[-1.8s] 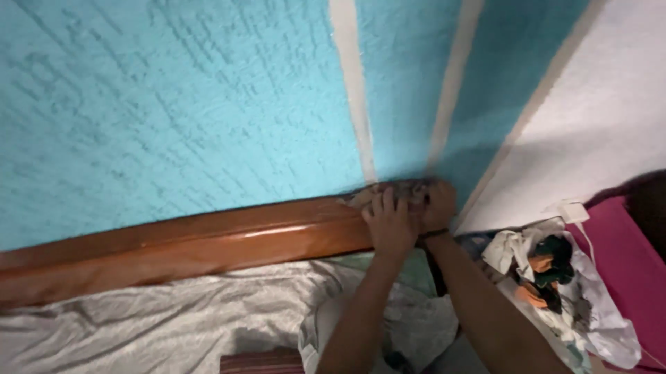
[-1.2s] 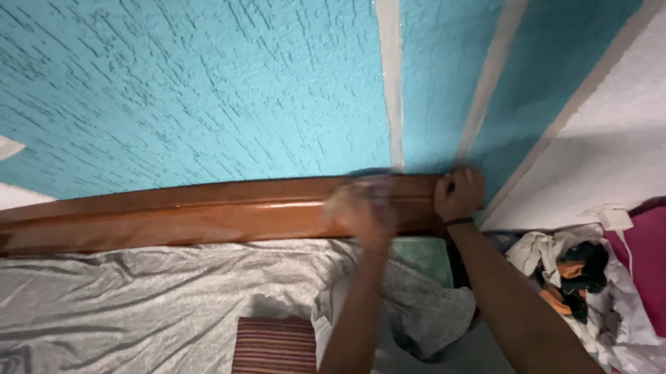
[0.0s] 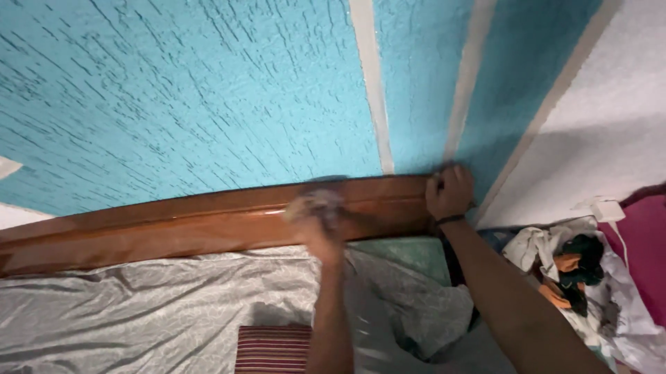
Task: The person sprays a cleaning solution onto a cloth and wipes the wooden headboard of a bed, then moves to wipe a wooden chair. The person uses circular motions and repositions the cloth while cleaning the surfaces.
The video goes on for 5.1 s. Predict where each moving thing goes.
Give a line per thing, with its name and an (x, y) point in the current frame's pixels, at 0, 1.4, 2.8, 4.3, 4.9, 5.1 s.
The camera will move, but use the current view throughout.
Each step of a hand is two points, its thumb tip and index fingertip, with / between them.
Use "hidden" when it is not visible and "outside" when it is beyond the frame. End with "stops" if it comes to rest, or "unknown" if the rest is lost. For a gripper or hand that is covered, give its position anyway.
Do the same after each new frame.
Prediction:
pink and purple patterned cloth: (316, 205) (301, 229) (255, 212) (226, 218) (276, 282) (280, 288)
left hand: (318, 210)/(316, 203) (309, 227)/(290, 220) (244, 220)/(230, 216) (230, 231)/(219, 214) (170, 367)/(154, 362) outside
right hand: (436, 175)/(443, 184) (437, 182)/(437, 184) (330, 196)/(339, 202) (247, 227)/(246, 211) (277, 263)/(276, 260) (278, 266)/(278, 264)

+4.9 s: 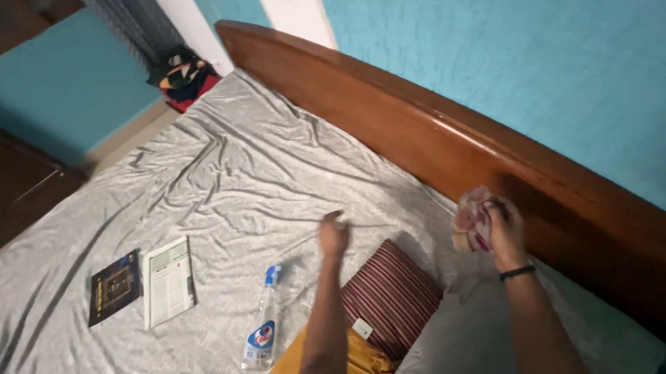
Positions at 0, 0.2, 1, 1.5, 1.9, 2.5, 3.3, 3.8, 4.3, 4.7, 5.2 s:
pink and purple patterned cloth: (475, 220) (474, 227) (503, 228) (516, 231) (607, 240) outside (531, 202) (432, 158) (390, 141) (368, 109) (365, 119)
clear spray bottle with blue nozzle: (262, 324) (262, 324) (321, 284) (433, 223) outside outside outside (332, 127) (292, 82) (341, 28) outside
left hand: (348, 221)/(340, 210) (284, 272)/(263, 266) (340, 273)/(329, 257) (382, 206)/(380, 192) (480, 198)/(484, 179) (552, 197)/(536, 176) (466, 205)/(449, 192) (375, 163)/(369, 156) (351, 155)/(346, 152) (353, 142)/(345, 140) (337, 128)/(326, 130)
right hand: (489, 205)/(487, 203) (487, 209)/(485, 207) (519, 210)/(515, 208) (536, 215)/(531, 211) (639, 227)/(627, 219) outside (545, 178)/(532, 173) (444, 139)/(443, 135) (395, 122)/(393, 123) (366, 92)/(362, 95) (365, 100)/(362, 103)

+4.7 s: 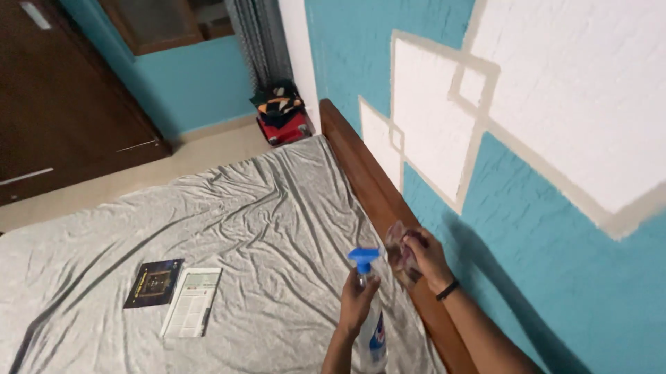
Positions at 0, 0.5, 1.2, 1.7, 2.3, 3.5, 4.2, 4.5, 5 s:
pink and purple patterned cloth: (402, 252) (396, 256) (364, 248) (398, 257) (429, 234) (421, 222) (442, 240) (420, 239) (377, 252)
clear spray bottle with blue nozzle: (373, 320) (366, 296) (306, 243) (333, 244) (363, 233) (373, 204) (402, 220) (391, 230) (352, 238)
left hand: (376, 278)/(371, 267) (368, 257)/(360, 250) (319, 217)/(321, 213) (350, 215)/(353, 209) (377, 204)/(378, 197) (397, 182)/(400, 182) (419, 198)/(420, 193) (402, 212)/(407, 204) (366, 236)/(368, 228)
right hand: (406, 238)/(403, 236) (404, 241)/(400, 239) (373, 243)/(373, 242) (411, 246)/(412, 245) (441, 223)/(440, 220) (434, 217)/(438, 214) (452, 237)/(455, 236) (430, 238)/(435, 236) (386, 253)/(390, 249)

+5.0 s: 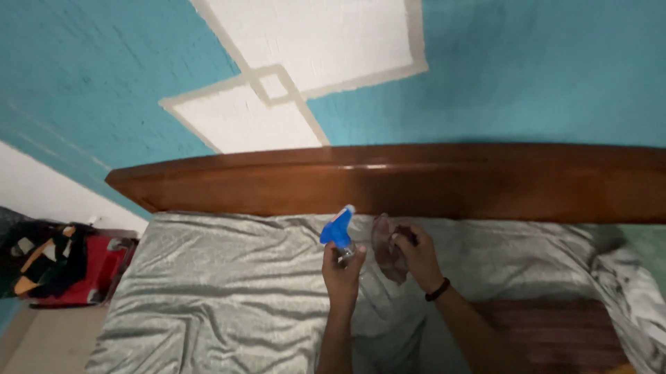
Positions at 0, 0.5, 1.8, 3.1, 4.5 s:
pink and purple patterned cloth: (388, 247) (417, 266) (460, 245) (435, 257) (462, 242)
clear spray bottle with blue nozzle: (351, 268) (402, 319) (444, 330) (358, 327) (440, 332)
left hand: (362, 247)/(349, 240) (405, 270)/(385, 251) (456, 279)/(438, 264) (364, 274)/(349, 271) (458, 287)/(443, 270)
right hand: (397, 237)/(393, 231) (429, 250)/(424, 242) (475, 235)/(473, 226) (447, 244)/(446, 235) (476, 237)/(476, 228)

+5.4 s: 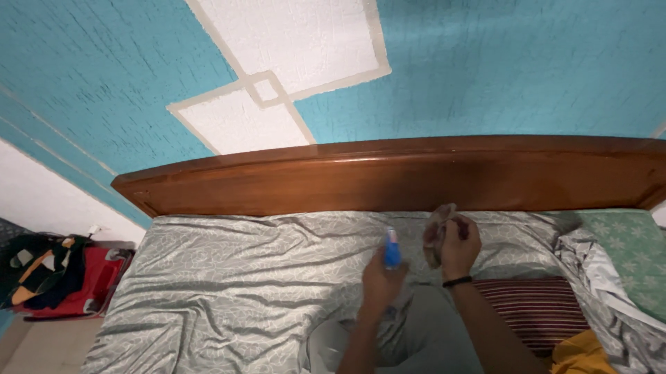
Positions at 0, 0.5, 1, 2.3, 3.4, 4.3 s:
pink and purple patterned cloth: (437, 234) (421, 235) (409, 231) (397, 136) (311, 141) (311, 150)
clear spray bottle with blue nozzle: (391, 286) (287, 299) (262, 330) stops
left hand: (407, 263)/(389, 248) (304, 272)/(283, 263) (336, 251)/(312, 235) (417, 141)/(404, 126) (320, 142)/(315, 132) (321, 158)/(312, 152)
right hand: (452, 221)/(454, 217) (434, 223)/(436, 219) (420, 220)/(421, 216) (422, 140)/(426, 136) (428, 142)/(430, 141) (433, 143)/(433, 141)

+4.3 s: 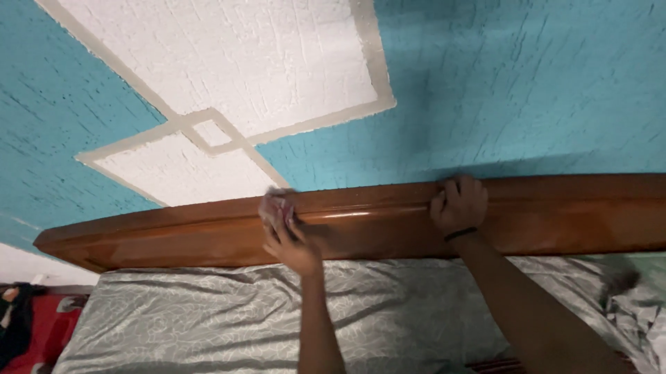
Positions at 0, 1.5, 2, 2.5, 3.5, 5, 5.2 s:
pink and purple patterned cloth: (277, 211) (319, 259) (311, 269) (353, 260) (408, 253) (430, 243) (442, 244)
left hand: (292, 221)/(279, 212) (316, 258)/(311, 256) (322, 266)/(309, 267) (361, 261)/(352, 252) (409, 253)/(404, 249) (429, 246)/(418, 246) (437, 246)/(425, 244)
right hand: (443, 191)/(444, 188) (446, 204)/(450, 206) (446, 206)/(452, 207) (445, 198)/(452, 198) (426, 244)/(421, 244) (449, 251)/(445, 246) (455, 245)/(454, 242)

